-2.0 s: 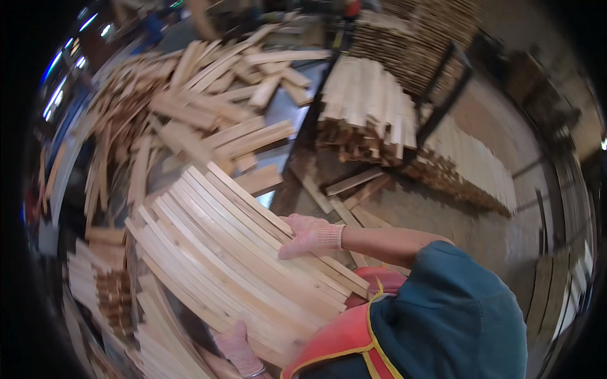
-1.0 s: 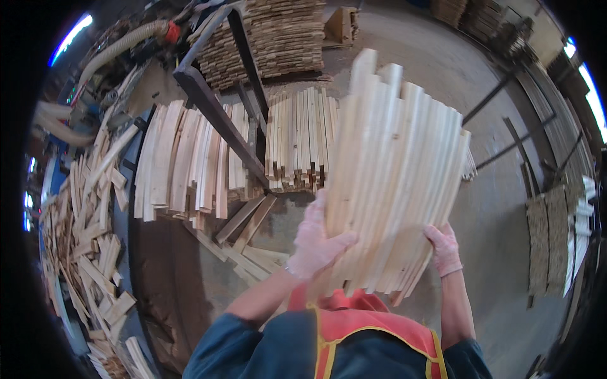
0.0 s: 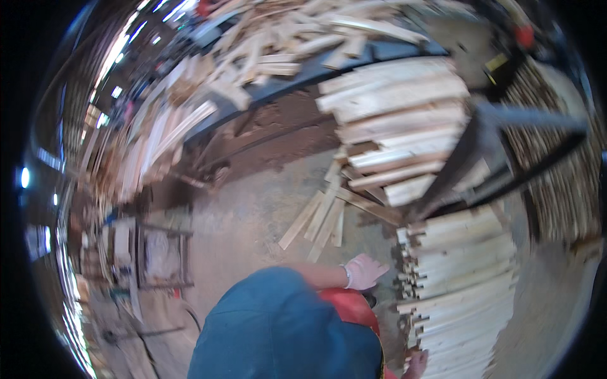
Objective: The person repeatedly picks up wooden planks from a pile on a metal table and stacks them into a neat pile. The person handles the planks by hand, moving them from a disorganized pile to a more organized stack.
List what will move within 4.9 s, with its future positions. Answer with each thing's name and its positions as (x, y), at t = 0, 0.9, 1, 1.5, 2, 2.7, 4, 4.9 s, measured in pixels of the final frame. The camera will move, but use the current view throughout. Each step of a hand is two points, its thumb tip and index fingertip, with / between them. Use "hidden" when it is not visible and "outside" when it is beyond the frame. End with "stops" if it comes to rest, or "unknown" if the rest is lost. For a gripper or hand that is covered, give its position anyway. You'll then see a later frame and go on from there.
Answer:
pale wooden plank: hidden (168, 137) (168, 137) (174, 133) (186, 116) (169, 124) hidden hidden
pale wooden plank: hidden (179, 131) (179, 131) (181, 132) (190, 119) (198, 124) hidden hidden
tan wooden plank: hidden (264, 89) (264, 89) (264, 89) (232, 116) (228, 115) hidden hidden
left hand: (375, 285)/(385, 269) (207, 226)/(204, 211) (196, 206)/(193, 192) (179, 140)/(182, 130) (196, 123)/(199, 127) (180, 146)/(180, 141) (143, 156)/(146, 161) (143, 192)/(145, 194)
right hand: (414, 354)/(415, 349) (277, 218)/(291, 203) (253, 200)/(267, 185) (236, 108)/(237, 90) (203, 115)/(210, 114) (195, 131)/(208, 116) (150, 146)/(152, 149) (163, 130)/(169, 121)

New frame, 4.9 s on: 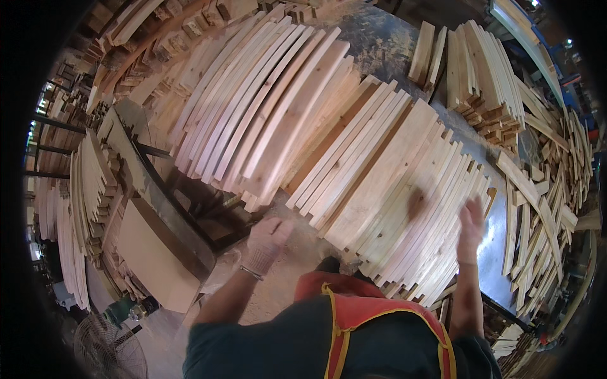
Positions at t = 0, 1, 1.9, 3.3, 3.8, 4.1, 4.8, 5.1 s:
bundle of pale wooden slats: (417, 213) (422, 216) (425, 210) (446, 210) (431, 113) (401, 40) (370, 21) (370, 21)
small bunch of tan planks: (427, 57) (427, 57) (427, 57) (427, 57) (427, 57) (429, 56) (435, 55) (448, 60)
left hand: (289, 226)/(285, 219) (324, 253)/(330, 248) (365, 267)/(367, 265) (421, 261)/(398, 225) (409, 155)/(392, 120) (376, 21)/(375, 30) (429, 54)/(408, 41) (454, 63)/(436, 56)
right hand: (465, 207)/(477, 195) (441, 247)/(443, 236) (464, 238)/(458, 232) (465, 242)/(460, 231) (469, 142)/(460, 132) (439, 43)/(435, 49) (438, 107)/(435, 98) (458, 170)/(456, 166)

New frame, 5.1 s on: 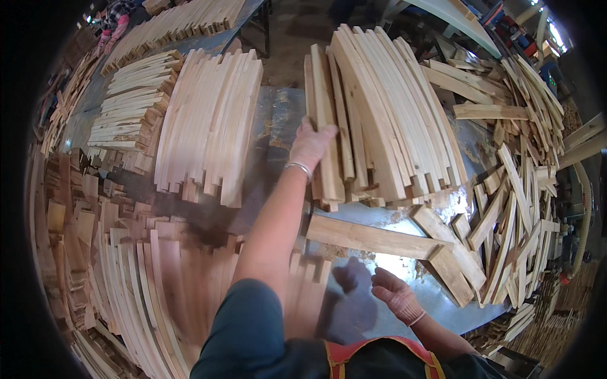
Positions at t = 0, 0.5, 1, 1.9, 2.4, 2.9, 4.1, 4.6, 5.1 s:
small bunch of tan planks: (324, 123) (320, 124) (327, 138) stops
tan wooden plank: (375, 237) (372, 237) (415, 230) (416, 296) (318, 322) hidden hidden hidden hidden
pale wooden plank: hidden hidden hidden hidden hidden (519, 221) (519, 221) (510, 229) (448, 270)
pale wooden plank: hidden hidden hidden hidden hidden (531, 320) (531, 320) (531, 320) (523, 294)
left hand: (332, 127)/(309, 118) (329, 146)/(304, 121) (338, 204)/(313, 167) (307, 325)/(296, 311) (197, 355)/(168, 340) (166, 346)/(144, 332) (321, 334)/(309, 321) (364, 340)/(359, 322) (414, 309)/(408, 287)
right hand: (373, 290)/(376, 270) (384, 259)/(390, 229) (420, 232)/(422, 213) (414, 301)/(419, 282) (328, 335)/(329, 312) (431, 301)/(439, 283) (440, 276)/(448, 255) (466, 252)/(485, 240) (512, 251)/(524, 246)

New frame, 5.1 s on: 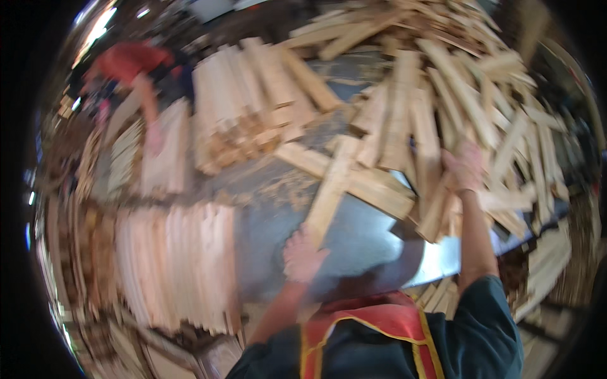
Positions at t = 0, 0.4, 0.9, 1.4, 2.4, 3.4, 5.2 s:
long pale wooden plank: (346, 180) (346, 180) (346, 180) (346, 180) (346, 180) (338, 185) (264, 239)
pale wooden plank: (329, 194) (283, 219) (234, 253) hidden hidden hidden hidden
pale wooden plank: (444, 194) (410, 225) (283, 260) hidden hidden hidden hidden
pale wooden plank: (425, 142) (425, 142) (425, 142) (431, 150) (313, 230) hidden hidden
wide pale wooden plank: (501, 200) (501, 200) (501, 200) (501, 200) (451, 230) hidden hidden
left hand: (327, 250)/(304, 223) (284, 274)/(272, 254) (291, 281)/(272, 262) (247, 271)/(228, 254) (298, 279)/(288, 255) (265, 282)/(245, 262) (268, 286)/(254, 271)
right hand: (450, 154)/(469, 142) (432, 196)/(444, 177) (294, 252)/(303, 240) (407, 185)/(425, 169) (465, 229)/(459, 222) (368, 232)/(380, 213) (357, 224)/(371, 201)

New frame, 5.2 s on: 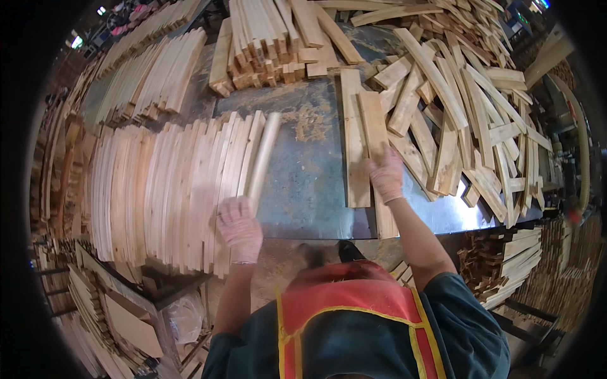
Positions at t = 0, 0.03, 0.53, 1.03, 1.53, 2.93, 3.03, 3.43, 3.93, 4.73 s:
yellowish wooden plank: (355, 137) (355, 137) (348, 136) (296, 176) hidden hidden hidden hidden hidden hidden
tan wooden plank: (378, 161) (379, 161) (332, 156) (305, 175) hidden hidden hidden hidden hidden hidden
pale wooden plank: hidden hidden (471, 126) (471, 126) (471, 126) (307, 193) (286, 197) hidden hidden hidden
tan wooden plank: hidden hidden hidden (444, 159) (444, 159) (332, 188) (299, 192) hidden hidden hidden
long pale wooden plank: (433, 78) (433, 78) (433, 78) (433, 78) (433, 78) (433, 78) (433, 78) (433, 78) (417, 94) (313, 171)
tan wooden plank: hidden hidden hidden hidden hidden (449, 134) (449, 134) (449, 134) (449, 134) (331, 179)
left hand: (256, 220)/(245, 200) (250, 218)/(236, 196) (333, 185)/(307, 168) (286, 234)/(289, 218) (278, 230)/(263, 204) (287, 284)/(280, 280) (283, 280)/(273, 268) (319, 234)/(304, 205) (368, 203)/(351, 175) (312, 242)/(297, 213)
right hand: (360, 165)/(376, 146) (375, 160)/(391, 144) (358, 150)/(363, 149) (296, 226)/(299, 219) (367, 181)/(368, 169) (323, 214)/(328, 212) (293, 215)/(306, 208) (334, 156)/(332, 143) (412, 160)/(422, 140) (335, 220)/(342, 196)

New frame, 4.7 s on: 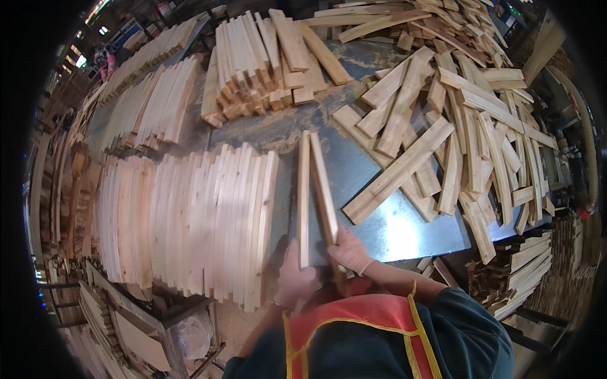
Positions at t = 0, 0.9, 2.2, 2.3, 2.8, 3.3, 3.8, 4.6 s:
tan wooden plank: (398, 171) (411, 162) hidden hidden hidden hidden hidden hidden
pale wooden plank: hidden hidden (375, 103) (383, 108) outside hidden hidden hidden
brownish wooden plank: (401, 109) (401, 109) (401, 109) (401, 109) (401, 109) (402, 107) (345, 179) hidden
tan wooden plank: hidden hidden hidden hidden (421, 154) (421, 154) (421, 154) (382, 177)
left hand: (307, 267)/(292, 239) (371, 226)/(362, 194) (336, 275)/(323, 251) (348, 270)/(337, 242) (372, 246)/(363, 225) (361, 252)/(350, 226) (339, 244)/(340, 231) (363, 233)/(357, 225)
right hand: (330, 245)/(337, 221) (467, 171)/(487, 157) (396, 139)/(405, 134) (421, 148)/(429, 141) (462, 40)/(459, 44) (381, 120)/(405, 110) (339, 251)/(345, 223) (418, 154)/(419, 165)

